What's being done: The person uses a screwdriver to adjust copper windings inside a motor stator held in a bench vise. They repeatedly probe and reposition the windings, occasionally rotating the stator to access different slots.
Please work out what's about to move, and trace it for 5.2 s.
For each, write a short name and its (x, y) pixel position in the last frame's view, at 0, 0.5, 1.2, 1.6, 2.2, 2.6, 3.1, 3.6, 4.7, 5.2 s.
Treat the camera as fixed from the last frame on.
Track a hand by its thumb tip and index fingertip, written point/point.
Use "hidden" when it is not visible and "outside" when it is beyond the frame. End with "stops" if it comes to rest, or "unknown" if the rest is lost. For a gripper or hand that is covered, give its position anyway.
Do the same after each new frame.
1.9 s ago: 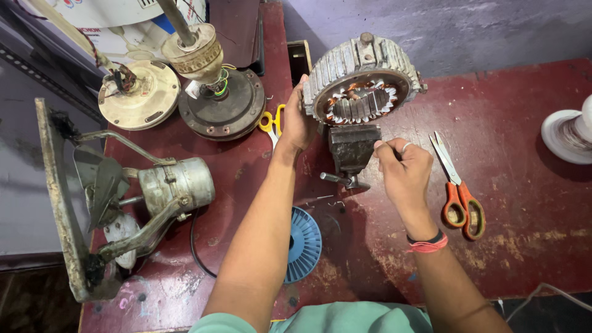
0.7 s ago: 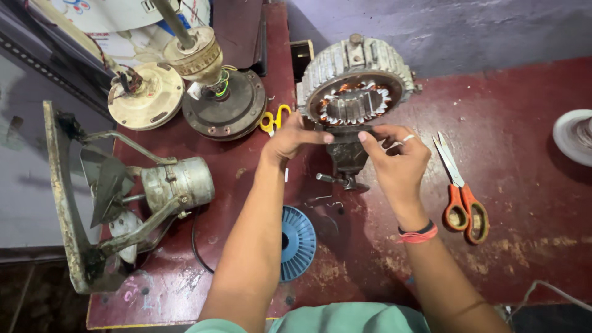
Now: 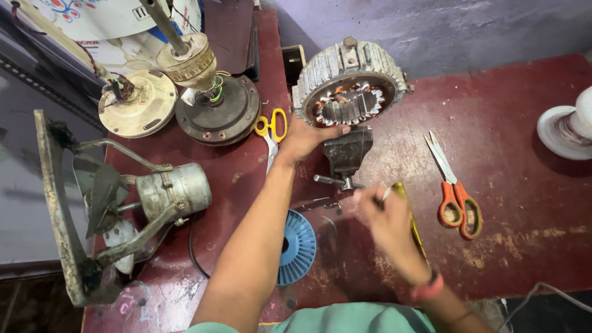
yellow-handled screwdriver: (412, 227) (407, 223) (462, 202) (410, 185) (383, 183) (375, 182) (367, 168) (369, 176) (351, 162) (351, 165)
right hand: (359, 197)/(359, 202) (399, 231)/(411, 227) (417, 177)/(429, 167) (395, 156)/(405, 160) (381, 161)/(388, 163) (374, 161)/(379, 161) (367, 146)/(372, 148) (371, 157)/(376, 155) (347, 146)/(352, 146) (350, 148)/(355, 151)

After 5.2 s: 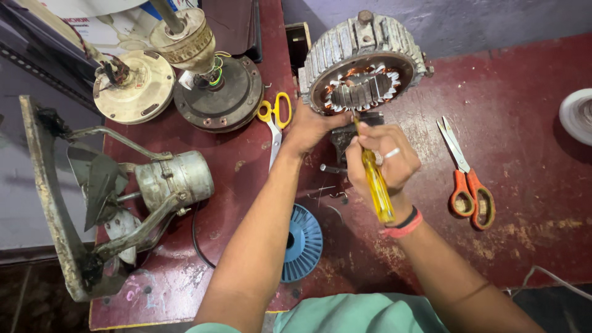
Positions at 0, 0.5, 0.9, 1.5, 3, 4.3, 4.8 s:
yellow-handled screwdriver: (368, 159) (383, 173) (414, 177) (413, 168) (407, 185) (392, 171) (385, 159)
right hand: (359, 136)/(364, 140) (368, 149)/(374, 154) (391, 155)/(399, 157) (395, 144)/(403, 148) (392, 161)/(398, 167) (382, 149)/(389, 155) (379, 139)/(384, 141)

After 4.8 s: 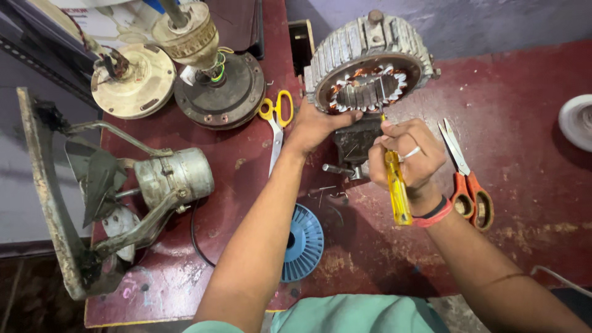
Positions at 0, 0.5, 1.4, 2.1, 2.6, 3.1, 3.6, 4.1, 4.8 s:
yellow-handled screwdriver: (391, 159) (451, 178) (409, 218) stops
thin copper wire: hidden hidden (377, 106) (372, 156) (371, 112) (372, 158) (373, 115) (369, 156) (369, 158)
left hand: (359, 118)/(352, 87) (359, 115)/(355, 81) (361, 115)/(359, 83) (360, 117)/(355, 81) (359, 115)/(355, 83) (358, 116)/(352, 81) (359, 115)/(354, 83) (359, 116)/(354, 81) (300, 92)/(288, 68)
right hand: (384, 139)/(390, 141) (435, 184)/(438, 183) (376, 112)/(375, 117) (350, 255)/(352, 255) (373, 118)/(380, 113) (360, 226)/(366, 227) (376, 125)/(378, 126) (353, 216)/(354, 225) (356, 233)/(359, 246)

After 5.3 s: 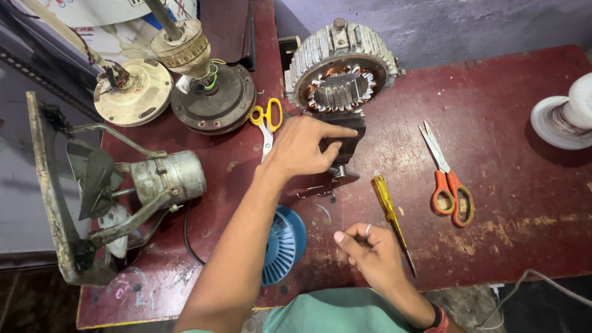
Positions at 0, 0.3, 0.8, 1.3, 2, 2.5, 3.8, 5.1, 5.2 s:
thin copper wire: (352, 166) (350, 176) (360, 133) (349, 114) (354, 102) (352, 101) (352, 107) stops
left hand: (336, 147)/(353, 133) (348, 146)/(356, 135) (349, 140)/(352, 130) (342, 119)/(337, 122) (264, 75)/(287, 70) (280, 61)/(318, 61) (283, 65)/(313, 61) (286, 70)/(310, 64) (286, 69)/(312, 64)
right hand: (338, 236)/(341, 248) (340, 238)/(341, 246) (368, 135)/(368, 139) (358, 110)/(362, 116) (358, 106)/(359, 114) (353, 103)/(358, 114) (353, 112)/(356, 122) (354, 110)/(355, 128) (353, 110)/(355, 127)

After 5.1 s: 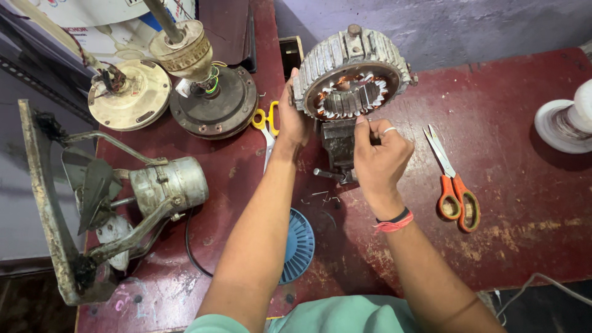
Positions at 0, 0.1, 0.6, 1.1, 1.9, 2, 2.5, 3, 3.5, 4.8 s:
thin copper wire: (362, 112) (362, 112) (366, 120) (370, 128) (375, 134) (374, 132) hidden hidden hidden (357, 117)
left hand: (290, 74)/(315, 68) (291, 73)/(317, 68) (293, 72)/(318, 67) (291, 73)/(315, 67) (292, 75)/(314, 68) (292, 74)/(315, 68) (290, 75)/(313, 66) (292, 94)/(308, 85) (348, 120)/(337, 86) (348, 121)/(341, 91)
right hand: (363, 117)/(364, 135) (363, 116)/(364, 133) (368, 126)/(369, 143) (376, 139)/(376, 153) (382, 148)/(380, 164) (380, 149)/(380, 162) (357, 116)/(393, 55) (356, 118)/(360, 77) (357, 118)/(361, 77) (364, 124)/(371, 119)

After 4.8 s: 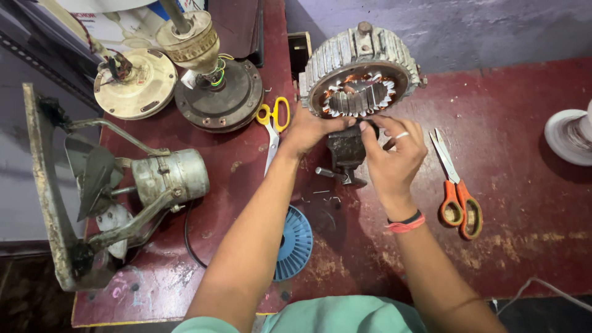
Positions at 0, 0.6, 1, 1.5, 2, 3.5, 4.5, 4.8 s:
thin copper wire: (361, 120) (368, 156) (374, 130) (375, 143) (369, 153) (368, 152) (375, 168) (380, 154)
left hand: (351, 123)/(346, 92) (353, 123)/(348, 91) (352, 123)/(348, 93) (352, 123)/(346, 92) (353, 123)/(346, 91) (351, 124)/(345, 88) (359, 158)/(378, 149) (350, 158)/(370, 145)
right hand: (368, 128)/(375, 123) (353, 254)/(356, 249) (378, 146)/(383, 139) (375, 154)/(376, 152) (361, 227)/(362, 228) (359, 213)/(360, 217) (363, 218)/(365, 220) (389, 162)/(390, 160)

